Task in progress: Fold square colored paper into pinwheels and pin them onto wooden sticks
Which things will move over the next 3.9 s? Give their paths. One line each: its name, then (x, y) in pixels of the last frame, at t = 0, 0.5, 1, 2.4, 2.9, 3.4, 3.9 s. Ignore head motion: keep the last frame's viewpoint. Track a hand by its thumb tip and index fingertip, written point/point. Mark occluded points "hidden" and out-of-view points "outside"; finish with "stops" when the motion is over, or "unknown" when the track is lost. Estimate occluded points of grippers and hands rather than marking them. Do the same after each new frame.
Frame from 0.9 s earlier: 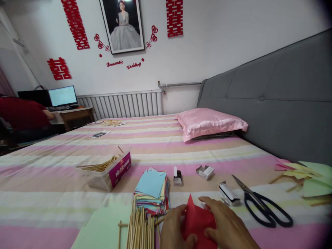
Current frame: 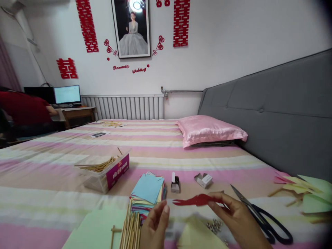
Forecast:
red paper square: (196, 201) (190, 224) (191, 230) (188, 229) (186, 228) stops
left hand: (168, 205)/(168, 203) (170, 206)/(176, 203) (183, 224)/(188, 218) (187, 227)/(192, 223) (190, 228)/(194, 224) (188, 226)/(195, 227) (189, 229)/(195, 226)
right hand: (206, 200)/(204, 199) (203, 227)/(208, 236) (206, 239)/(207, 247) (200, 235)/(207, 233) (200, 233)/(206, 235) (200, 230)/(205, 234) (200, 227)/(205, 232)

